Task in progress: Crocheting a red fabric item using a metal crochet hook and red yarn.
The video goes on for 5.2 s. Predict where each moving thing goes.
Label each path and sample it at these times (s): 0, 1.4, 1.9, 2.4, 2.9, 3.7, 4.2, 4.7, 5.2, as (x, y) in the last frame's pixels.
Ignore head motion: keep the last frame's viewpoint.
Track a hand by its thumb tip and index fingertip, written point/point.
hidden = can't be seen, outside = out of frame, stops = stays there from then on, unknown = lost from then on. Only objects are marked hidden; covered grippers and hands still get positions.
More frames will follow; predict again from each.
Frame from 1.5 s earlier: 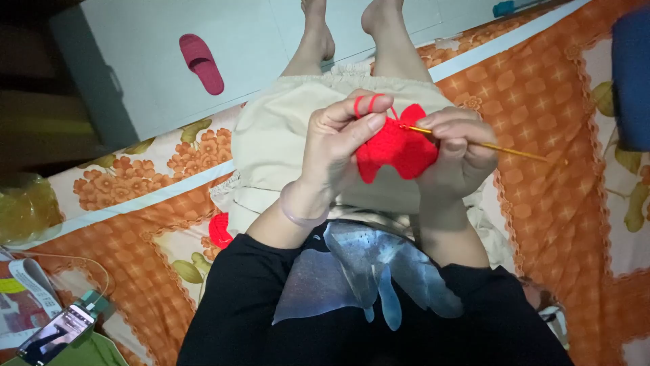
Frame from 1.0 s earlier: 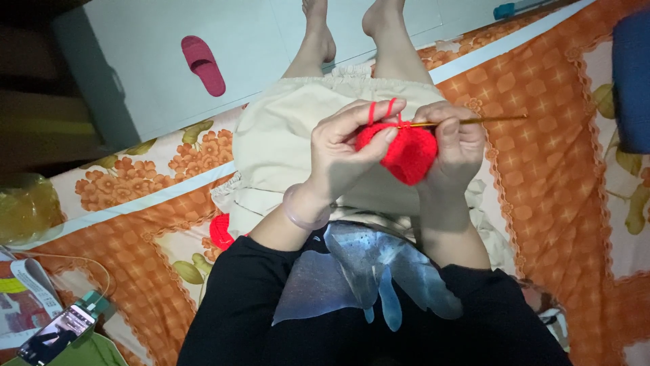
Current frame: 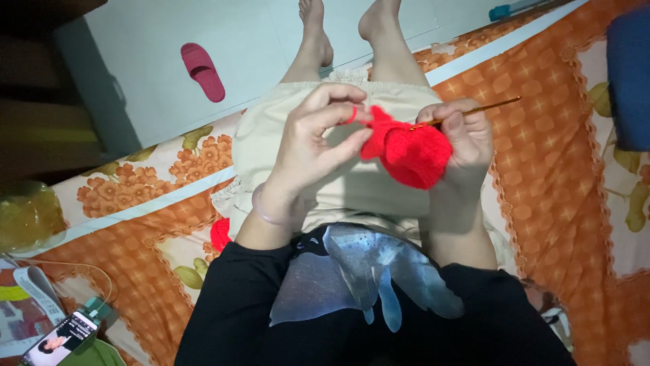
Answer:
red crocheted piece: (408, 151) (412, 147) (410, 144) (398, 147) (396, 153) (403, 152) (400, 135) (407, 119) (399, 137)
gold metal crochet hook: (463, 114) (460, 123) (465, 144) (460, 152) (474, 140) (461, 146) (458, 165) (461, 136) (460, 157)
left hand: (372, 133)/(371, 117) (403, 139)/(375, 73) (395, 124)/(376, 91) (404, 149)/(374, 81) (365, 111)/(365, 119) (406, 139)/(396, 91) (405, 136)/(405, 105) (407, 130)/(389, 88) (408, 139)/(382, 77)
right hand: (451, 110)/(439, 117) (448, 122)/(432, 120) (436, 134)/(429, 127) (407, 136)/(415, 136) (422, 141)/(421, 139) (414, 139)/(416, 135) (408, 133)/(415, 131) (433, 116)/(432, 110) (419, 137)/(430, 134)

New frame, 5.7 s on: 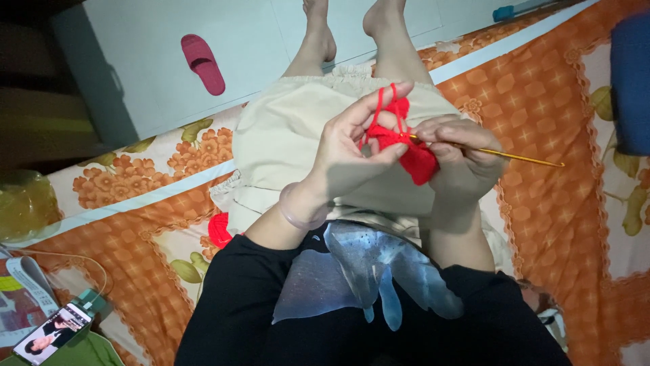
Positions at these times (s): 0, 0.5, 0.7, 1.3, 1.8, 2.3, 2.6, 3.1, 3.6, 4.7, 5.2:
red crocheted piece: (408, 148) (404, 153) (401, 155) (402, 158) (390, 132) (399, 137) (403, 139) (412, 144) (410, 142) (414, 141) (408, 161)
gold metal crochet hook: (483, 150) (477, 173) (479, 178) (478, 165) (435, 167) (449, 159) (453, 161) (462, 145) (465, 153) (477, 140) (487, 143)
left hand: (411, 144)/(403, 78) (407, 149)/(408, 84) (407, 152)/(409, 87) (402, 155)/(408, 86) (398, 134)/(383, 71) (396, 130)/(384, 73) (401, 134)/(383, 74) (407, 133)/(390, 80) (408, 130)/(390, 83) (406, 135)/(394, 74) (396, 145)/(404, 94)
right hand: (432, 141)/(440, 135) (421, 150)/(424, 160) (423, 150)/(422, 168) (427, 153)/(429, 157) (394, 153)/(416, 148) (416, 139)/(429, 136) (417, 138)/(424, 139) (438, 132)/(442, 129) (430, 140)/(435, 137) (441, 130)/(434, 129) (455, 137)/(444, 140)

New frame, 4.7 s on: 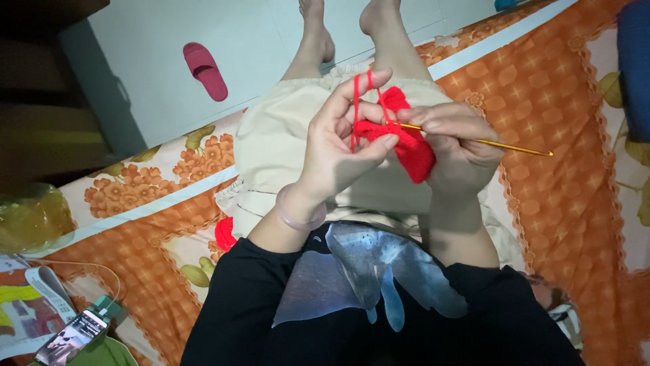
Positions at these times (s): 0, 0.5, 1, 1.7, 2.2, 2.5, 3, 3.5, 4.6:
red crocheted piece: (405, 141) (400, 162) (389, 137) (404, 149) (405, 146) (397, 139) (402, 120) (401, 137) (397, 138)
gold metal crochet hook: (469, 138) (480, 141) (447, 139) (472, 114) (486, 123) (459, 153) (437, 152) (471, 146) (443, 129)
left hand: (397, 136)/(382, 75) (386, 147)/(393, 95) (397, 133)/(389, 88) (389, 133)/(387, 94) (385, 131)/(387, 95) (383, 125)/(384, 91) (389, 116)/(375, 79) (385, 122)/(376, 82) (388, 124)/(381, 87)
right hand: (432, 129)/(425, 129) (447, 136)/(436, 140) (415, 137)/(414, 132) (449, 113)/(441, 118) (445, 122)/(437, 127) (407, 133)/(404, 135) (408, 143)/(411, 122) (444, 139)/(430, 133) (417, 125)/(416, 121)

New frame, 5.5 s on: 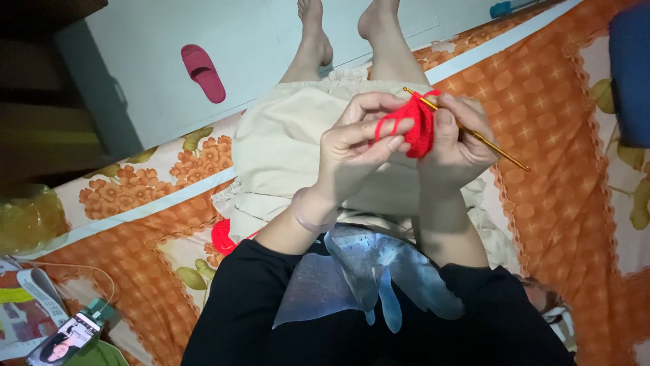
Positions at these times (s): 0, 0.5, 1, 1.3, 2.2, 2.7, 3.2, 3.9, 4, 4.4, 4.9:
red crocheted piece: (414, 125) (410, 128) (414, 125) (415, 139) (396, 151) (389, 171) (395, 139) (399, 150) stops
gold metal crochet hook: (466, 129) (470, 140) (459, 109) (453, 107) (474, 147) (477, 141) (456, 126) (443, 129) (461, 122) (470, 119) (480, 133)
left hand: (402, 136)/(405, 117) (398, 156)/(396, 157) (410, 148)/(415, 132) (385, 140)/(392, 111) (390, 136)/(380, 85) (384, 142)/(396, 96) (400, 132)/(396, 94) (393, 134)/(386, 93) (384, 130)/(381, 95) (388, 133)/(388, 99) (384, 132)/(382, 100)
right hand: (440, 109)/(441, 99) (439, 118)/(444, 106) (450, 101)/(448, 85) (456, 108)/(450, 92) (443, 137)/(431, 134) (455, 140)/(441, 143) (441, 127)/(429, 129) (440, 126)/(421, 127) (449, 116)/(431, 122) (459, 118)/(441, 125) (445, 127)/(430, 132)

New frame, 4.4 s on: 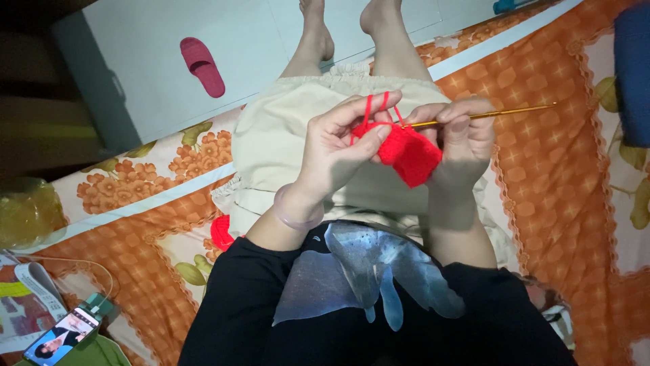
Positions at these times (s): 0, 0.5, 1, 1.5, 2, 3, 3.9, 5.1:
red crocheted piece: (406, 151) (404, 151) (389, 148) (351, 191) (361, 211) (352, 205) (371, 223) (379, 198)
gold metal crochet hook: (477, 116) (487, 130) (439, 189) (393, 231) (409, 224) (411, 203) (423, 200) (409, 168)
left hand: (393, 130)/(394, 94) (388, 128)/(388, 95) (380, 145)/(373, 111) (360, 203)/(339, 173) (345, 202)/(339, 169) (345, 196)/(346, 186) (350, 211)/(321, 147) (378, 189)/(361, 176)
right hand: (466, 115)/(447, 122) (451, 124)/(436, 129) (395, 160)/(389, 156) (366, 216)/(365, 200) (392, 222)/(379, 206) (380, 196)/(373, 188) (383, 202)/(376, 196) (408, 163)/(394, 149)

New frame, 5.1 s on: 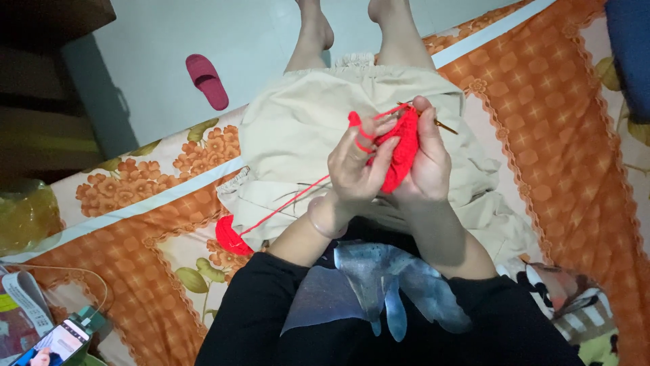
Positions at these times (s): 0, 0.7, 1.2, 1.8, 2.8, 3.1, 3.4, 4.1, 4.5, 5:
red crocheted piece: (400, 148) (389, 163) (387, 174) (385, 170) (386, 157) (388, 160) (395, 159) (389, 173) (382, 179) (391, 162)
gold metal crochet hook: (429, 118) (444, 158) (463, 164) (456, 185) (437, 161) (440, 158) (449, 155) (470, 165) (465, 152) (445, 144)
left hand: (400, 139)/(385, 117) (389, 147)/(341, 78) (382, 157)/(354, 85) (385, 156)/(355, 84) (387, 154)/(350, 90) (389, 150)/(351, 95) (395, 154)/(354, 99) (383, 155)/(361, 92) (377, 163)/(375, 99) (398, 148)/(377, 95)
right hand: (427, 112)/(413, 101) (419, 152)/(405, 144) (430, 155)/(416, 156) (428, 174)/(413, 167) (412, 155)/(407, 145) (415, 153)/(412, 147) (427, 149)/(420, 143) (431, 155)/(426, 152) (443, 152)/(429, 154) (426, 143)/(413, 140)

